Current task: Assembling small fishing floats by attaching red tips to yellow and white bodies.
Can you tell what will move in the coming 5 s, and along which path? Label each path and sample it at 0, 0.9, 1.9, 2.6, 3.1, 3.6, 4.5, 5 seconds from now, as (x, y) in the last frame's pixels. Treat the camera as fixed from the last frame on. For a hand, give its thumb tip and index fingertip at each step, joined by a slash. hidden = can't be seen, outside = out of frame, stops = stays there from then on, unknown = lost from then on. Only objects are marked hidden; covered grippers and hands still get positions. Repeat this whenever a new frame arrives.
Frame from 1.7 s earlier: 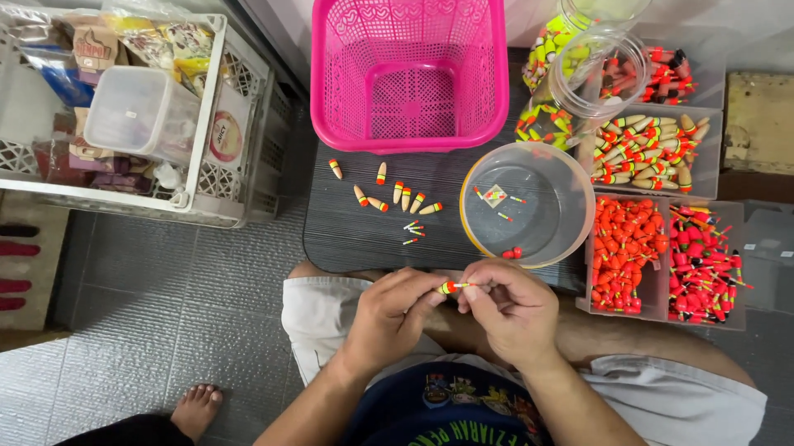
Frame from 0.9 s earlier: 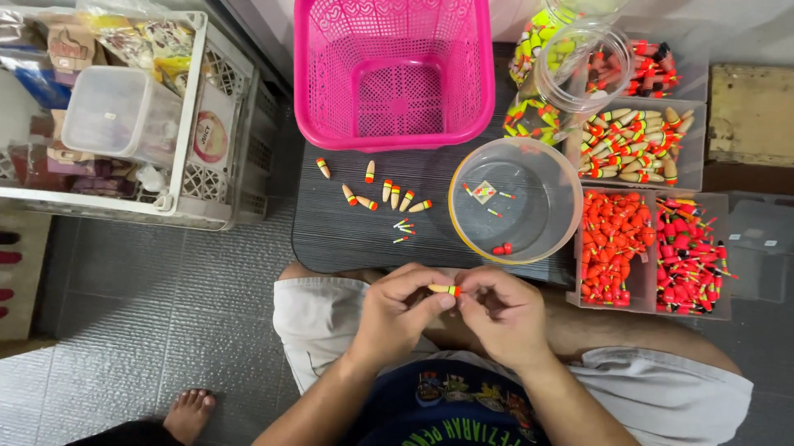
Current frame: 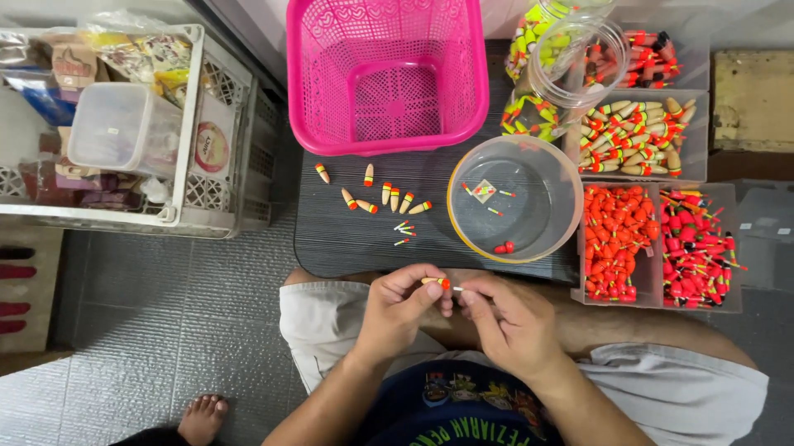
wooden float body with orange and yellow bands: (437, 282) (449, 303) (477, 320) (480, 300) (481, 300) (528, 268) hidden hidden
thin red-tipped float stem: (458, 289) (467, 309) hidden hidden (495, 298) hidden hidden hidden
wooden float body with orange and yellow bands: (421, 207) (421, 207) (421, 207) (421, 207) (421, 207) (421, 207) (421, 207) (376, 200)
left hand: (441, 285)/(446, 284) (455, 308)/(456, 300) (474, 325)/(479, 316) (485, 304)/(487, 297) (487, 302)/(487, 297) (541, 296)/(537, 249) (393, 213)/(395, 198) (376, 207)/(377, 203)
right hand: (469, 294)/(461, 291) (471, 315)/(470, 308) (482, 316)/(492, 350) (497, 302)/(487, 336) (503, 291)/(503, 330) (556, 265)/(539, 278) (497, 277)/(500, 269) (429, 283)/(420, 276)

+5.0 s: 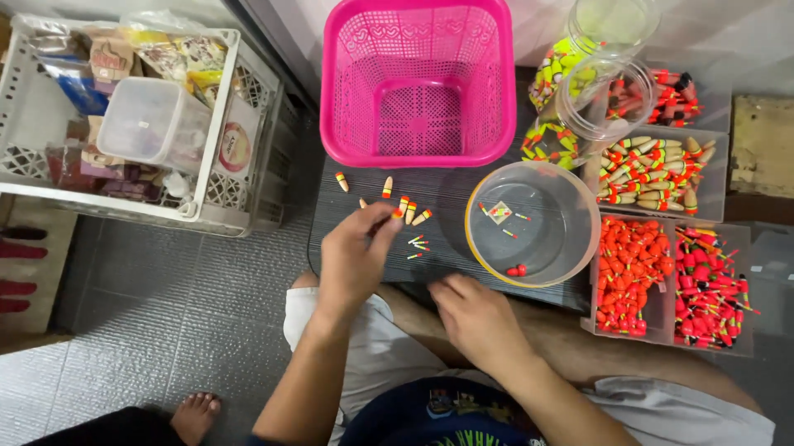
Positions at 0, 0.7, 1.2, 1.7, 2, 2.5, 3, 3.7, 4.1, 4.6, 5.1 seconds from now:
wooden float body with orange and yellow bands: (396, 214) (386, 257) (415, 296) (430, 313) (439, 314) (459, 321) (480, 307) (504, 274) (742, 197) hidden hidden
thin red-tipped float stem: (416, 255) (422, 275) (429, 293) (439, 313) hidden hidden hidden (524, 270) hidden hidden hidden
wooden float body with orange and yellow bands: (422, 217) (422, 217) (422, 217) (422, 217) (422, 217) (422, 217) (422, 217) (422, 217) (422, 217) (422, 217) (423, 233)
left hand: (396, 222)/(397, 218) (385, 262)/(388, 249) (414, 297)/(422, 287) (414, 310)/(433, 305) (415, 317)/(443, 304) (453, 321)/(463, 309) (467, 310)/(481, 295) (412, 320)/(442, 246) (392, 268)/(395, 244) (418, 221)/(417, 207) (429, 237)/(428, 227)
right hand: (441, 301)/(433, 293) (424, 289)/(418, 279) (434, 296)/(430, 296) (442, 314)/(446, 320) (449, 311)/(452, 326) (475, 316)/(469, 334) (493, 300)/(491, 334) (565, 255)/(502, 237) (720, 186)/(728, 164) (576, 229)/(577, 213) (488, 202)/(489, 212)

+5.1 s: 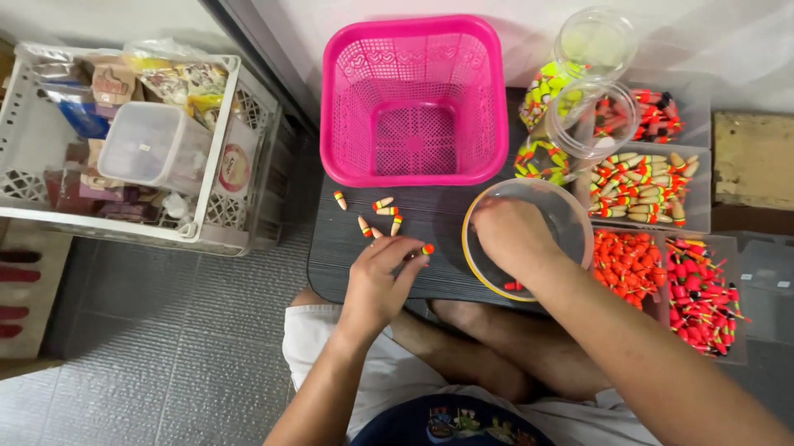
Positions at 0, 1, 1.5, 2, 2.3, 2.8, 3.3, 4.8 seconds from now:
wooden float body with orange and yellow bands: (422, 251) (471, 308) (477, 318) (480, 322) (434, 281) (396, 266) stops
wooden float body with orange and yellow bands: (377, 233) (377, 233) (377, 233) (377, 233) (377, 233) (381, 241) (415, 281) (456, 308)
thin red-tipped float stem: hidden (486, 305) (490, 317) (488, 323) (525, 319) (495, 366) (482, 350) (505, 314)
left hand: (428, 256)/(426, 246) (467, 313)/(475, 300) (471, 322)/(479, 311) (468, 322)/(478, 309) (432, 286)/(433, 273) (357, 259)/(381, 237) (413, 287)/(419, 280) (454, 316)/(463, 296)
right hand: (484, 220)/(486, 229) (495, 307)/(491, 299) (502, 319)/(497, 322) (498, 325)/(494, 321) (534, 318)/(523, 306) (502, 376)/(491, 355) (491, 354)/(489, 348) (503, 323)/(506, 311)

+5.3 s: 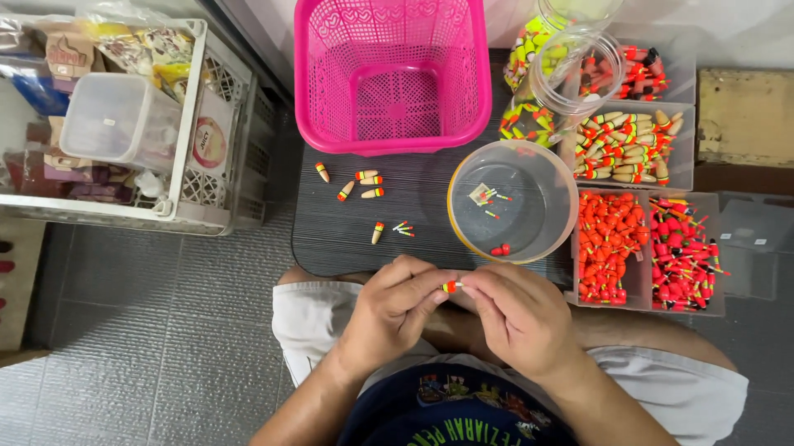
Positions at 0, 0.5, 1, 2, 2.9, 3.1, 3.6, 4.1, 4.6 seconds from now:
wooden float body with orange and yellow bands: (448, 287) (449, 295) (467, 298) (474, 300) (487, 312) (492, 309) (500, 318) (506, 288) (631, 229)
thin red-tipped float stem: (460, 285) (468, 292) (475, 297) (484, 298) hidden hidden hidden (517, 272) (653, 216)
left hand: (443, 292)/(458, 274) (442, 299)/(453, 287) (447, 298)/(468, 287) (462, 304)/(473, 290) (464, 311)/(486, 298) (470, 309)/(485, 297) (478, 321)/(492, 304) (505, 293)/(494, 257) (484, 326)/(475, 284)
right hand: (474, 288)/(467, 281) (475, 297)/(463, 288) (477, 299)/(472, 303) (493, 305)/(483, 300) (496, 304)/(489, 327) (490, 295)/(492, 336) (499, 303)/(502, 341) (547, 275)/(505, 259) (632, 225)/(631, 203)

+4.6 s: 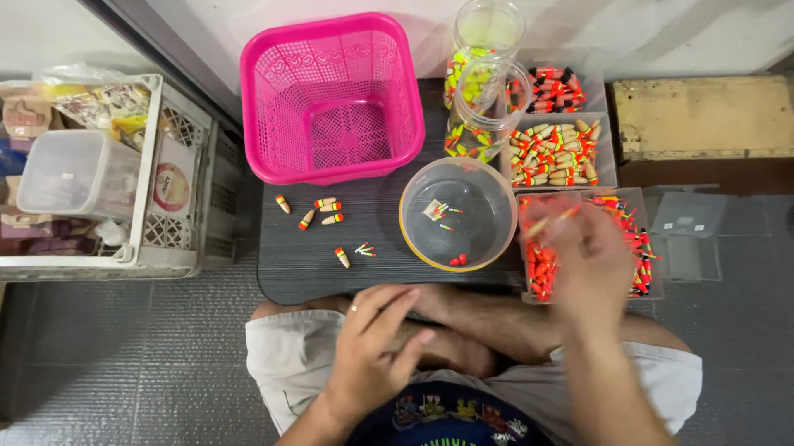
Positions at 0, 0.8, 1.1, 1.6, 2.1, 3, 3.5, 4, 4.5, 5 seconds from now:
wooden float body with orange and yellow bands: (342, 256) (334, 251) (330, 253) (346, 267) (362, 281) (377, 296) (390, 296) (393, 313) stops
thin red-tipped float stem: hidden hidden hidden hidden (432, 261) (393, 288) (408, 291) (409, 303) (410, 310) (414, 313)
left hand: (431, 331)/(418, 292) (346, 262)/(329, 241) (345, 255)/(330, 242) (352, 278)/(346, 257) (364, 288)/(372, 274) (380, 302)/(390, 288) (384, 306)/(399, 292) (391, 318)/(405, 305) (390, 319)/(401, 310) (390, 323)/(399, 303)
right hand: (552, 223)/(549, 203) (449, 242)/(455, 234) (451, 221)/(458, 212) (479, 209)/(475, 224) (432, 244)/(426, 241) (399, 289)/(397, 289) (415, 292)/(420, 287) (424, 306)/(418, 302) (418, 307)/(417, 309) (418, 306)/(414, 313)

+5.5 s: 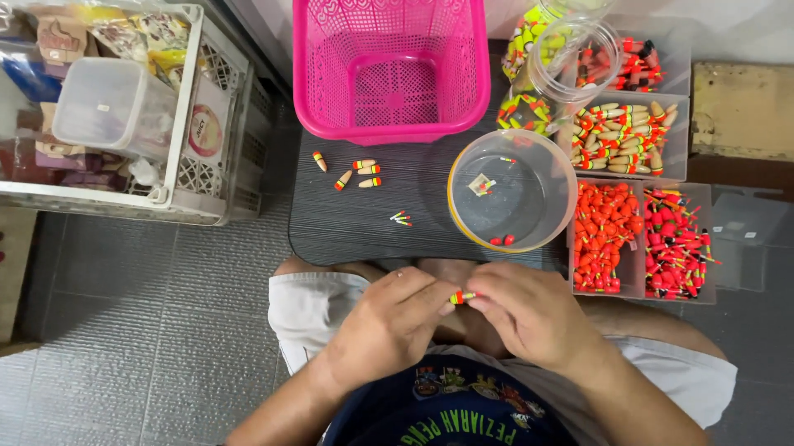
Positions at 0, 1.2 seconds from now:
wooden float body with orange and yellow bands: (455, 299) (465, 262)
thin red-tipped float stem: (469, 295) (480, 261)
left hand: (449, 304)/(460, 294) (450, 268)/(463, 251)
right hand: (473, 299)/(471, 285) (506, 262)/(473, 251)

